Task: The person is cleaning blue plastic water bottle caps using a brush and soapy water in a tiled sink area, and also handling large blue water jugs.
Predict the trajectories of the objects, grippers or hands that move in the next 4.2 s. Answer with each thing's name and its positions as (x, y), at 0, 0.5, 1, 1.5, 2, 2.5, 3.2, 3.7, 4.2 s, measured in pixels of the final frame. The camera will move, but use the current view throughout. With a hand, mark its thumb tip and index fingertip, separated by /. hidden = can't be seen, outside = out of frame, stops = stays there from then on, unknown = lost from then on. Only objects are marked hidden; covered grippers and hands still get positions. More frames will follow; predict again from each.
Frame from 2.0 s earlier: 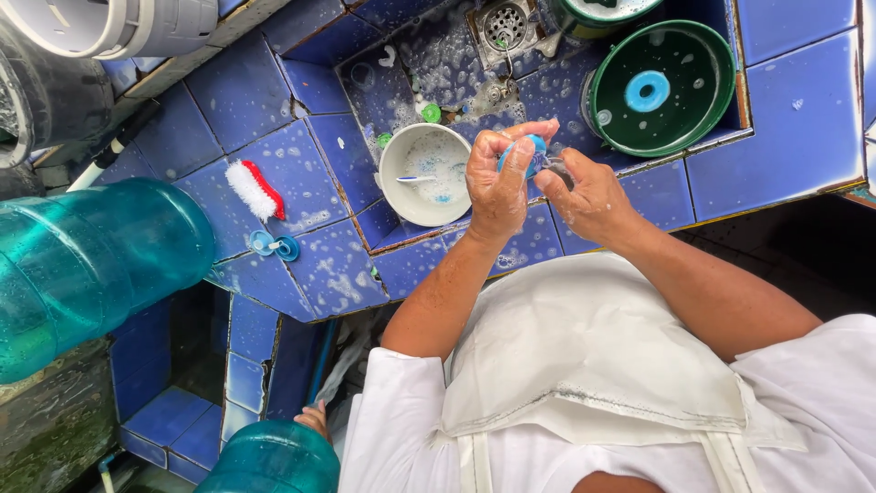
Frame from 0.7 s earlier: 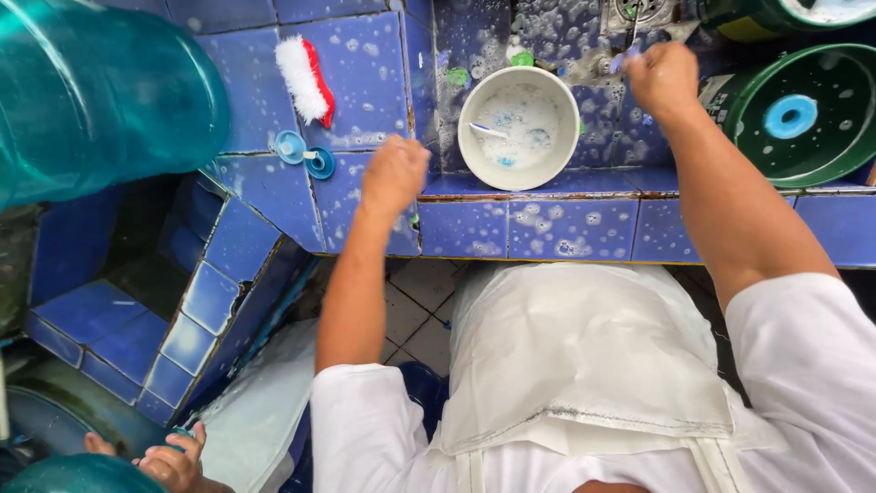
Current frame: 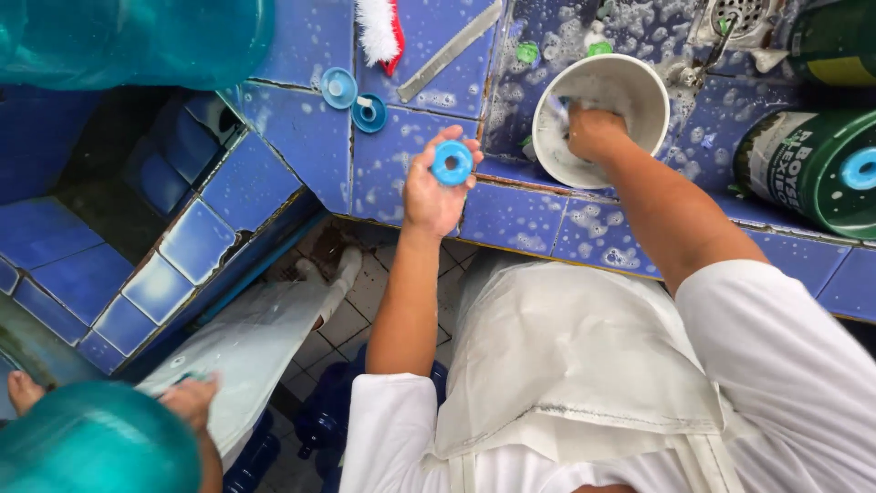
red scrub brush with white bristles: (381, 30) (381, 30) (334, 28) (594, 95) (605, 105) (593, 95) (617, 99) (613, 82) (692, 57)
light blue bottle cap: (452, 163) (421, 180) (407, 219) (441, 196) (517, 134) (524, 117) (536, 83) (599, 97) (653, 109)
left hand: (432, 148)/(458, 130) (403, 166)/(427, 151) (394, 211)/(414, 193) (427, 184)/(448, 167) (507, 114)/(529, 104) (597, 90)/(606, 95) (511, 45)/(553, 48) (593, 44)/(634, 58) (647, 63)/(684, 68)
right hand: (574, 125)/(574, 112) (602, 127)/(619, 117) (362, 38)/(367, 9) (579, 131)/(588, 119) (613, 101)/(619, 73) (596, 122)/(601, 86) (608, 126)/(617, 91) (603, 110)/(622, 73) (690, 75)/(678, 75)

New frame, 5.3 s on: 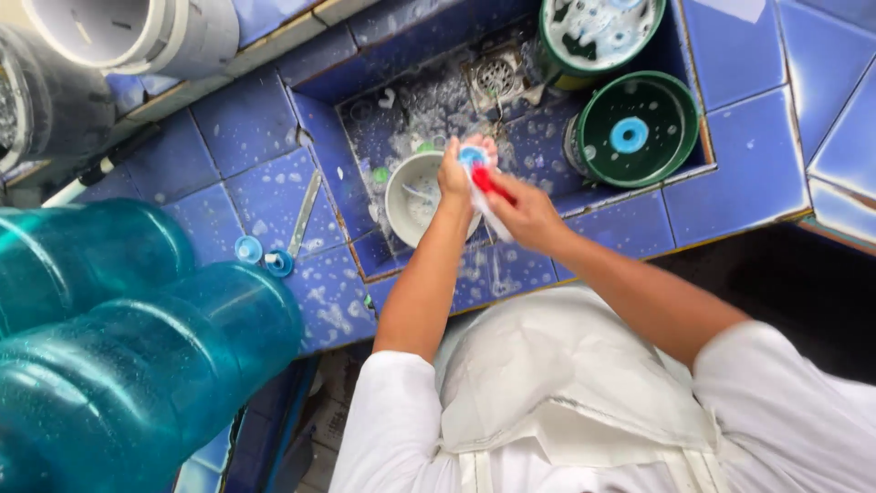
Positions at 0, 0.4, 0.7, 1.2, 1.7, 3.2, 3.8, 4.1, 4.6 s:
red scrub brush with white bristles: (487, 192) (685, 174) (667, 186) (535, 171) (411, 191) (415, 241) (407, 229) stops
white toothbrush: (416, 194) (416, 194) (416, 194) (416, 194) (416, 194) (416, 194) (425, 189) (415, 234) (441, 263)
light blue bottle cap: (472, 157) (585, 23) hidden hidden hidden hidden hidden hidden hidden
pale blue bottle cap: hidden hidden hidden (439, 192) (443, 210) (382, 197) (360, 237) (376, 222) (443, 278)
left hand: (456, 137)/(482, 135) (516, 89)/(520, 102) (468, 195)/(452, 199) (448, 182)/(436, 173) (390, 185)/(416, 179) (368, 173)/(393, 168) (332, 226)/(353, 210) (348, 208)/(371, 198) (441, 253)/(455, 270)
right hand: (487, 199)/(484, 173) (687, 188)/(695, 158) (669, 200)/(677, 173) (550, 180)/(554, 152) (427, 192)/(428, 169) (438, 247)/(435, 225) (455, 199)/(461, 196) (433, 233)/(433, 238) (454, 259)/(461, 251)

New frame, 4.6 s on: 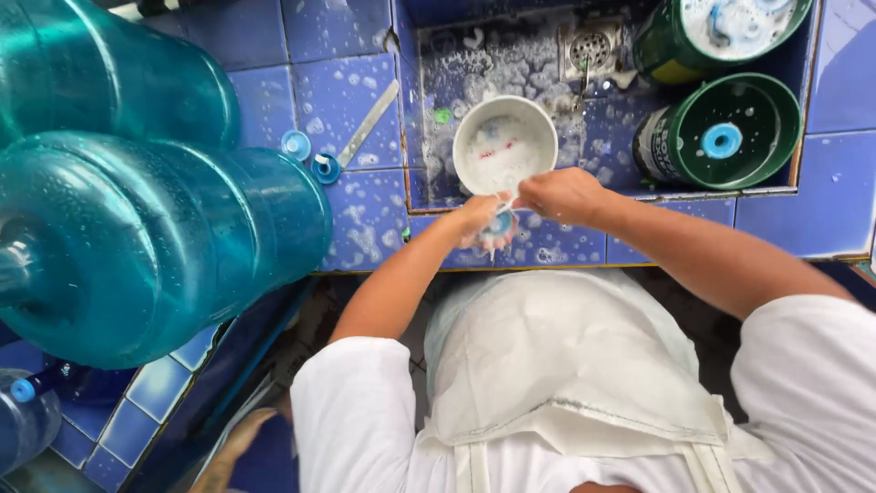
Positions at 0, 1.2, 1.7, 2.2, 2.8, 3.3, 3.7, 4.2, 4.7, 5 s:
white toothbrush: (512, 201) (543, 182) (568, 168) (675, 175) (720, 169) (609, 112) (560, 121) (578, 135) (569, 168) (542, 164)
pale blue bottle cap: (500, 222) hidden hidden (659, 88) hidden hidden hidden hidden hidden hidden
bright blue bottle cap: hidden hidden hidden hidden hidden (559, 113) (547, 148) (534, 122) (524, 134) (518, 140)
left hand: (508, 194)/(513, 217) (537, 179)/(520, 197) (531, 191)/(529, 195) (667, 45)/(678, 69) (512, 140)/(507, 139) (569, 114)/(562, 94) (547, 115)/(568, 133) (505, 91)/(546, 92) (541, 175)/(533, 173) (497, 117)/(523, 121)
right hand: (525, 201)/(534, 196) (540, 184)/(550, 182) (547, 183)/(564, 185) (680, 198)/(672, 210) (728, 190)/(728, 199) (605, 129)/(597, 132) (562, 142)/(555, 145) (583, 151)/(581, 160) (583, 176)/(585, 181) (553, 169)/(555, 180)

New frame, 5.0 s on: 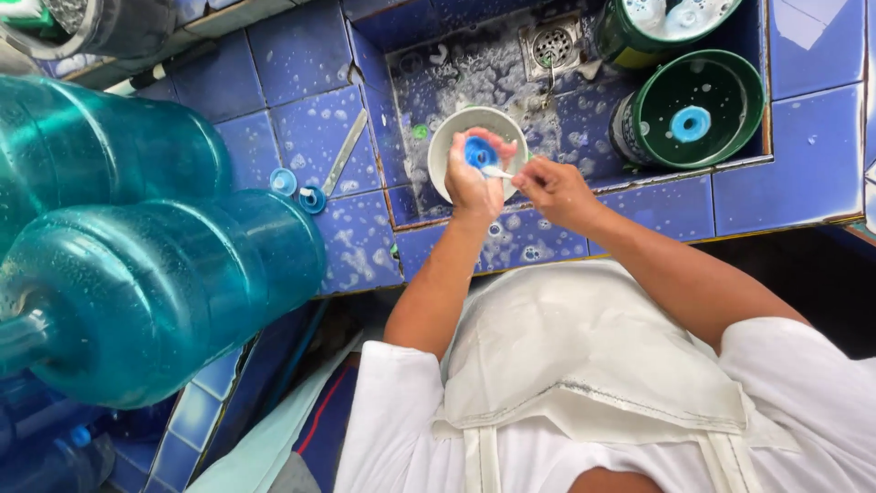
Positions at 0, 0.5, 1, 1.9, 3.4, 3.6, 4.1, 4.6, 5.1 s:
red scrub brush with white bristles: hidden hidden hidden hidden hidden hidden hidden (492, 183) (440, 154)
white toothbrush: (502, 174) (502, 173) (526, 167) (649, 195) outside hidden hidden hidden hidden
bright blue bottle cap: (479, 153) (485, 149) (518, 148) (544, 23) outside stops
dark blue bottle cap: hidden hidden hidden hidden (431, 183) (405, 189) (403, 196) (395, 198) (432, 166)
left hand: (458, 133)/(484, 134) (469, 132)/(496, 134) (512, 135)/(528, 138) (501, 163)/(501, 164) (428, 170)/(429, 165) (397, 178)/(406, 166) (385, 194)/(397, 171) (376, 194)/(391, 174) (405, 153)/(428, 144)
right hand: (519, 175)/(522, 185) (517, 181)/(525, 181) (522, 178)/(531, 192) (658, 212)/(655, 213) outside unknown

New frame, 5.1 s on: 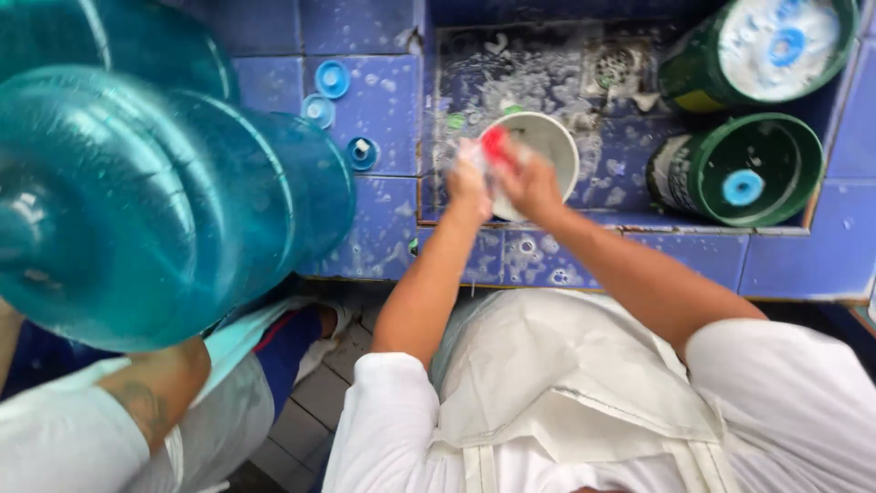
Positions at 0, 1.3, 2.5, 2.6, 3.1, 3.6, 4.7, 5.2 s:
red scrub brush with white bristles: (493, 148) (563, 204) hidden hidden (560, 155) hidden hidden hidden
dark blue bottle cap: (472, 157) (518, 117) (401, 226) (396, 221) (520, 179) (583, 195) (577, 211) (582, 214)
white plastic tub: (530, 164) (530, 164) (565, 131) (565, 135) stops
green cap seal: hidden hidden hidden hidden (521, 180) (588, 206) hidden (583, 223)
left hand: (447, 137)/(472, 134) (511, 90)/(526, 105) (406, 216)/(398, 202) (401, 213)/(400, 201) (512, 194)/(504, 182) (600, 227)/(592, 218) (589, 239)/(575, 240) (584, 235)/(574, 236)
right hand: (493, 176)/(497, 148) (562, 204)/(563, 183) (524, 164)/(533, 107) (528, 155)/(535, 112) (536, 170)/(520, 162) (604, 191)/(582, 174) (591, 208)/(574, 212) (594, 207)/(581, 209)

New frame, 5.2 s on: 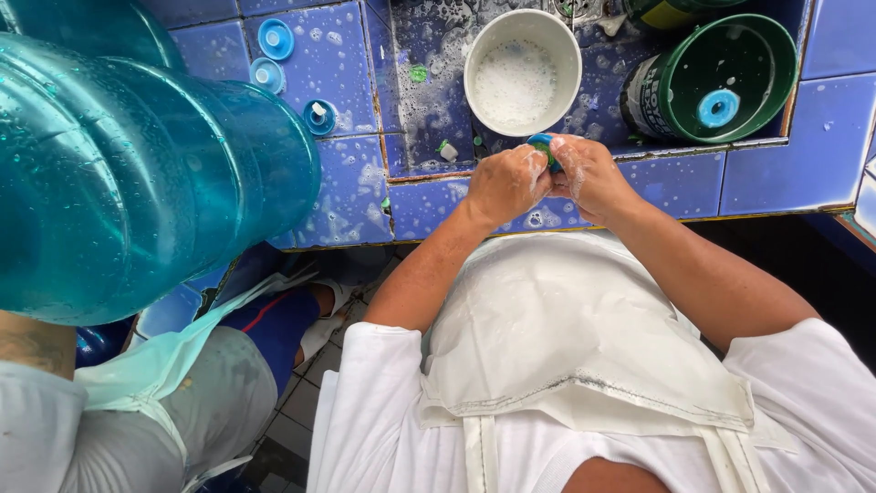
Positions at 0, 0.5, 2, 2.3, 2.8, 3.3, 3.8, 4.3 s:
red scrub brush with white bristles: hidden hidden hidden hidden hidden hidden (523, 116) (486, 93)
dark blue bottle cap: (542, 145) (543, 141) (583, 153) (630, 164) (502, 146) (390, 177) (398, 141) (453, 122)
left hand: (547, 168)/(537, 170) (541, 169)/(536, 170) (558, 158)/(552, 168) (419, 129)/(414, 124) (485, 153)/(468, 124) (404, 180)/(393, 169) (380, 128)/(403, 117) (433, 100)/(445, 91)
right hand: (552, 135)/(542, 141) (551, 145)/(538, 130) (595, 159)/(576, 151) (658, 135)/(608, 140) (511, 121)/(502, 134) (486, 105)/(506, 80) (501, 105)/(517, 87) (477, 103)/(483, 68)

